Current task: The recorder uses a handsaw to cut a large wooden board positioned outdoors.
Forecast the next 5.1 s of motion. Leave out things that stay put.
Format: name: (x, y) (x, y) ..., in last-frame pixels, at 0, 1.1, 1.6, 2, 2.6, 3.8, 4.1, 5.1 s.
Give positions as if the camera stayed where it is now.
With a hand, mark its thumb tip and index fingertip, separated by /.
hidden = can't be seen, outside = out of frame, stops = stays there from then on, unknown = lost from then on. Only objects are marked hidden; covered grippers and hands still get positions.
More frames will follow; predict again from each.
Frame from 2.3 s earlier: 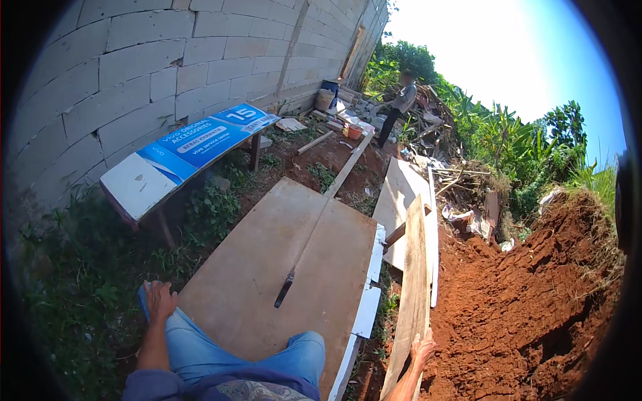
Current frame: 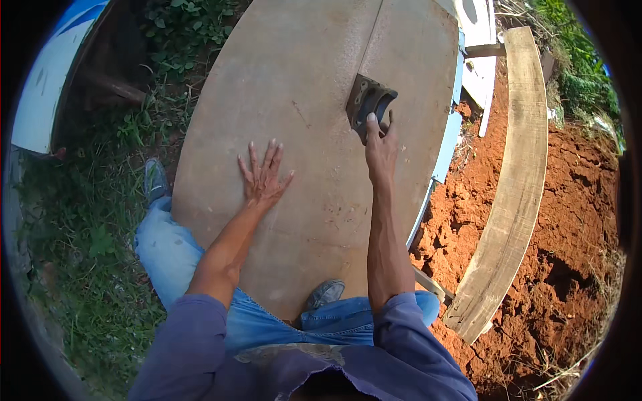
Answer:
handsaw with dark handle: (368, 103) (346, 203) (345, 169) (349, 126) (346, 177) (348, 225) (344, 139) (347, 130)
left hand: (290, 174)/(279, 145) (287, 177)/(277, 149) (272, 149)/(247, 120) (244, 109)/(196, 96) (221, 63)/(181, 47) (190, 49)/(184, 53) (226, 64)/(217, 54) (221, 61)/(218, 53)
right hand: (372, 115)/(391, 112) (368, 263)/(376, 242) (371, 204)/(371, 194) (369, 141)/(360, 154) (366, 206)/(364, 195) (370, 295)/(374, 271) (362, 152)/(355, 163) (364, 140)/(356, 150)

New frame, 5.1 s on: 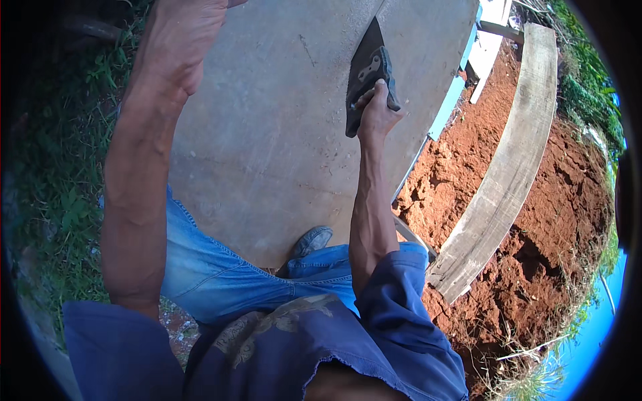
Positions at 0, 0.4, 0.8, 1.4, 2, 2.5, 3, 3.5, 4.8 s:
handsaw with dark handle: (368, 72) (366, 98) (359, 177) (361, 109) (376, 79) (373, 76) (375, 79) (365, 96) (353, 150)
right hand: (379, 86)/(368, 94) (377, 122)/(365, 126) (377, 253)/(377, 226) (371, 138)/(367, 137) (386, 85)/(374, 99) (385, 84)/(371, 95) (387, 92)/(376, 104) (378, 115)/(364, 128) (368, 197)/(367, 181)

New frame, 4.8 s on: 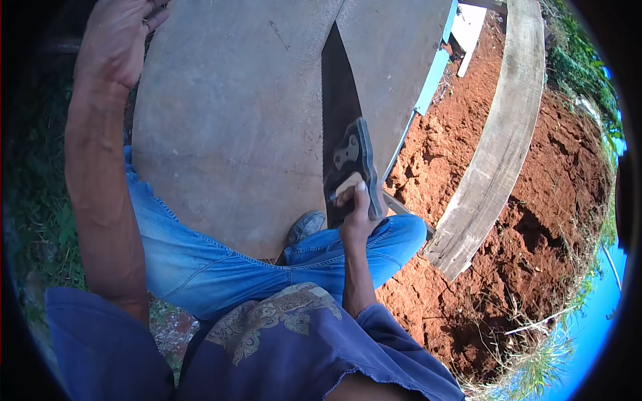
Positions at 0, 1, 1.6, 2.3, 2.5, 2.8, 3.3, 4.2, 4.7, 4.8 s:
handsaw with dark handle: (346, 135) (346, 111) (349, 159) (357, 141) (347, 93) (349, 146) (348, 155) (346, 174) (346, 157) (356, 164)
right hand: (363, 182)/(362, 166) (361, 146)/(359, 133) (370, 224)/(372, 200) (376, 195)/(377, 177) (361, 103)/(348, 119) (368, 202)/(373, 179) (364, 211)/(370, 187) (366, 241)/(370, 218) (361, 215)/(365, 194) (375, 226)/(378, 202)

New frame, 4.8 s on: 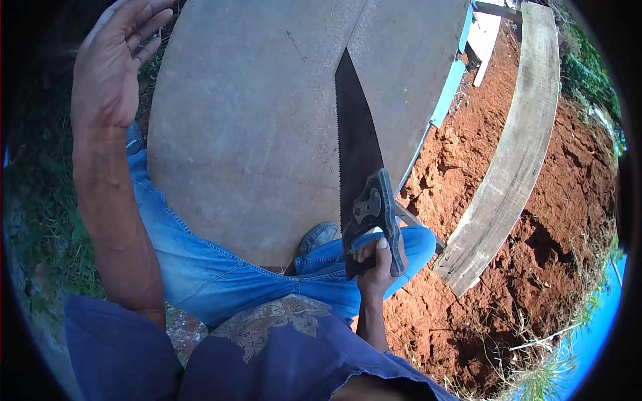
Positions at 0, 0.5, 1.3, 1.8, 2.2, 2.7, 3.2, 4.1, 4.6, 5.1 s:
handsaw with dark handle: (363, 175) (342, 127) (347, 131) (347, 131) (347, 131) (347, 131) (347, 131) (361, 105) (352, 168) (354, 189)
left hand: (135, 4)/outside outside (262, 143)/(271, 89) (261, 151)/(277, 112) (261, 159)/(269, 110) (263, 157)/(271, 102) (260, 159)/(271, 105) (289, 102)/(287, 65) (276, 14)/outside (269, 1)/outside
right hand: (381, 237)/(385, 214) (344, 154)/(345, 146) (364, 142)/(379, 141) (356, 144)/(374, 144) (358, 143)/(378, 142) (362, 140)/(383, 141) (362, 141)/(382, 141) (368, 126)/(371, 122) (367, 212)/(367, 203) (369, 241)/(365, 228)

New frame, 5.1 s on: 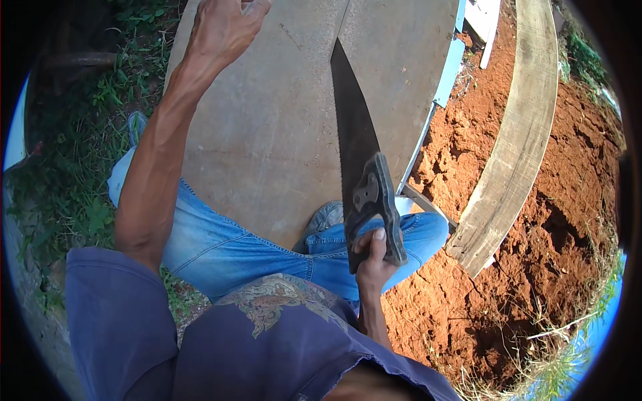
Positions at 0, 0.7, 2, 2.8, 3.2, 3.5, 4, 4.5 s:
handsaw with dark handle: (362, 165) (362, 85) (362, 177) (362, 94) (374, 91) (354, 150) (354, 134) (346, 113)
right hand: (378, 214)/(374, 204) (376, 101)/(365, 116) (372, 227)/(371, 212) (365, 116)/(356, 131) (374, 121)/(363, 131) (365, 201)/(363, 192) (362, 171)/(354, 177) (353, 137)/(345, 148)

